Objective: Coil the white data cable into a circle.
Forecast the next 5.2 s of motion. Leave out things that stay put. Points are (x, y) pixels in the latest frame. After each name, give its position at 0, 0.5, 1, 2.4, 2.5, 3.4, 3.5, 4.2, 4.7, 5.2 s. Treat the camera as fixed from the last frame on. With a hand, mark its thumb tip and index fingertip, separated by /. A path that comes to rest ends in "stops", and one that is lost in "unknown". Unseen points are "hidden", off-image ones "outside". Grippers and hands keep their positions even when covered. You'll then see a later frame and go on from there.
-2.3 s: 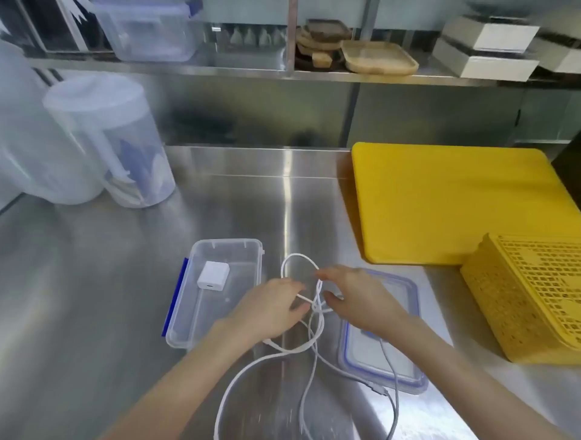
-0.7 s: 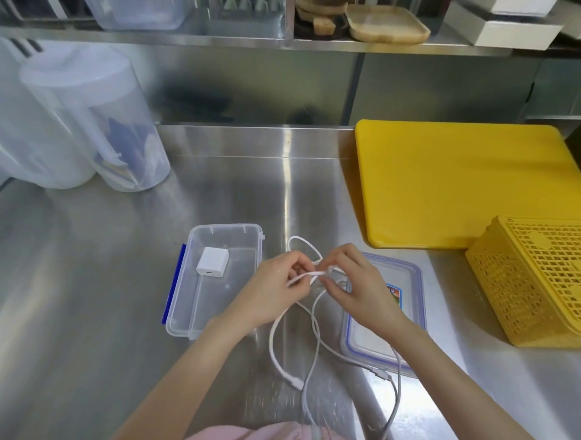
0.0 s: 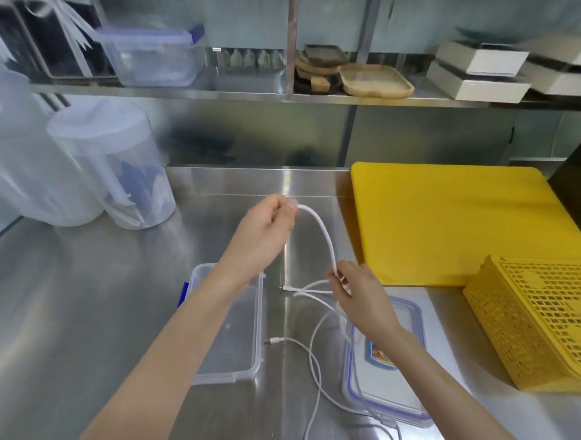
white data cable: (329, 245) (306, 287) (305, 281) (288, 248) (272, 240) (299, 295) (299, 285) (318, 314) (307, 288) (311, 287)
left hand: (290, 197)/(296, 215) (301, 231)/(320, 226) (285, 226)/(302, 233) (241, 203)/(255, 201) (227, 199)/(244, 192) (298, 251)/(305, 223) (302, 255)/(316, 232) (307, 269)/(290, 289) (295, 244)/(292, 261) (297, 256)/(308, 281)
right hand: (330, 273)/(330, 279) (322, 272)/(306, 266) (310, 273)/(295, 271) (303, 264)/(290, 286) (312, 274)/(298, 289) (304, 279)/(309, 276) (306, 283)/(301, 278) (315, 265)/(308, 260) (322, 244)/(302, 249) (317, 271)/(320, 252)

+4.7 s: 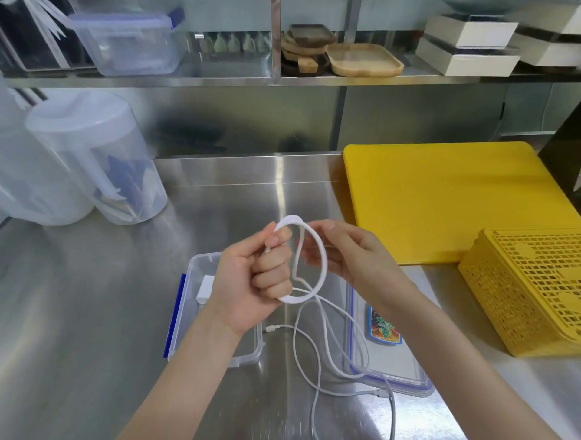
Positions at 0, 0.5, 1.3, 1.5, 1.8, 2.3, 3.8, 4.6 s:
white data cable: (304, 268) (309, 268) (286, 201) (279, 175) (252, 159) (230, 144) (298, 258) (290, 257)
left hand: (289, 225)/(288, 242) (293, 238)/(305, 262) (261, 162)/(270, 176) (249, 134)/(259, 149) (217, 118)/(227, 128) (183, 102)/(186, 107) (271, 217)/(277, 224) (266, 220)/(265, 227)
right hand: (317, 224)/(297, 230) (313, 252)/(316, 232) (294, 283)/(281, 289) (314, 288)/(303, 296) (335, 276)/(330, 282) (360, 274)/(357, 292) (334, 258)/(324, 227) (336, 266)/(321, 268)

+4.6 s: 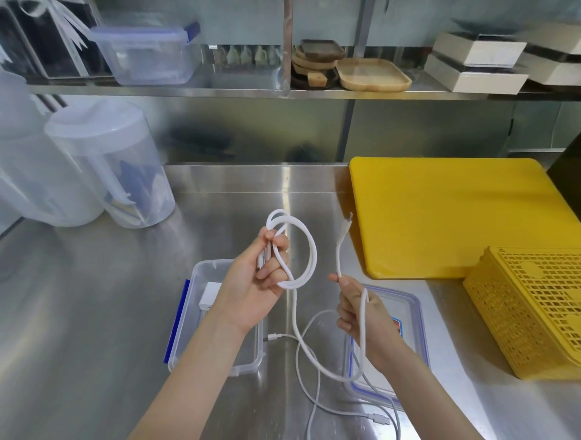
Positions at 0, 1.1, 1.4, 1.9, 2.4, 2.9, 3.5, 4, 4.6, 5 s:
white data cable: (293, 268) (312, 281) (303, 287) (297, 289) (276, 265) (260, 256) (293, 239) (287, 235) (274, 222) (287, 232)
left hand: (271, 231)/(270, 238) (295, 243)/(304, 264) (285, 247)/(295, 267) (289, 250)/(306, 263) (257, 242)/(265, 259) (247, 229)/(249, 250) (267, 216)/(272, 235) (246, 214)/(254, 227) (232, 194)/(239, 205) (250, 199)/(261, 214)
right hand: (339, 278)/(324, 280) (309, 294)/(313, 290) (301, 320)/(283, 280) (295, 256)/(293, 251) (409, 207)/(389, 206) (388, 258)/(382, 252) (293, 256)/(290, 280) (371, 244)/(350, 253) (367, 281)/(351, 281) (318, 259)/(330, 218)

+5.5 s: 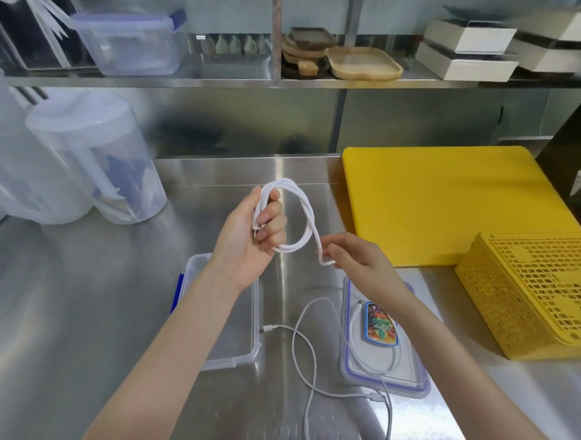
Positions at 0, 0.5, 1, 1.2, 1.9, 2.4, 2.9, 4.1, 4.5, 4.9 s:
white data cable: (295, 222) (316, 221) (318, 225) (312, 210) (326, 227) (328, 228) (322, 234) hidden hidden (300, 252)
left hand: (265, 189)/(276, 201) (293, 189)/(304, 198) (288, 191)/(297, 203) (274, 178)/(281, 187) (290, 201)/(305, 215) (300, 214)/(312, 233) (301, 221)/(316, 238) unknown
right hand: (332, 247)/(318, 244) (346, 323)/(359, 321) (343, 286)/(343, 287) (327, 286)/(325, 285) (321, 253)/(317, 241) (324, 250)/(341, 235) (321, 248)/(311, 249) unknown

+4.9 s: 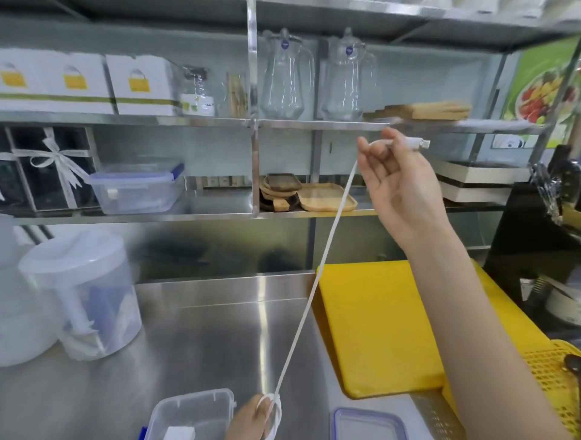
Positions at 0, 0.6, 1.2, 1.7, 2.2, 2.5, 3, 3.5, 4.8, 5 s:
white data cable: (275, 399) (269, 358) (269, 342) (272, 366) (269, 383) (270, 390) (272, 414) (266, 415) (239, 403) (246, 402)
left hand: (265, 391)/(266, 398) (263, 349)/(277, 350) (257, 316)/(269, 332) (275, 331)/(281, 372) (271, 370)/(270, 371) (272, 374)/(270, 371) (268, 379)/(271, 401) (255, 380)/(261, 402) (216, 377)/(228, 391) (226, 376)/(236, 388)
right hand: (393, 137)/(381, 130) (407, 63)/(395, 56) (276, 325)/(278, 335) (288, 299)/(284, 306) (270, 355)/(273, 325) (273, 361)/(276, 348) (300, 334)/(285, 334) (291, 385)/(275, 379) outside (268, 417)/(282, 426)

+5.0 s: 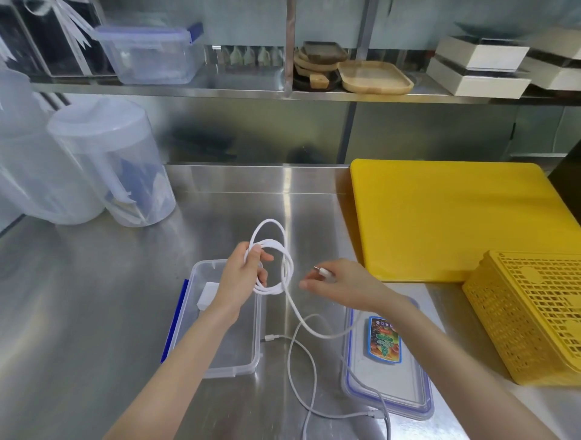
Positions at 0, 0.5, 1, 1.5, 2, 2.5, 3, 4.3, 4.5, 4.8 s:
white data cable: (275, 267) (268, 259) (265, 254) (268, 252) (289, 250) (312, 257) (304, 274) (287, 249) (289, 242) (303, 247)
left hand: (256, 244)/(265, 255) (247, 241)/(257, 250) (239, 241)/(250, 247) (244, 238)/(253, 239) (270, 242)/(279, 240) (307, 273)/(317, 274) (289, 250)/(304, 265) (269, 257)/(272, 254) (275, 255)/(277, 252) (291, 264)/(300, 258)
right hand: (296, 280)/(307, 289) (340, 266)/(330, 274) (359, 246)/(359, 238) (334, 254)/(323, 239) (296, 271)/(291, 283) (307, 259)/(317, 273) (320, 244)/(309, 242) (315, 273)/(312, 254) (307, 276)/(298, 263) (311, 259)/(306, 258)

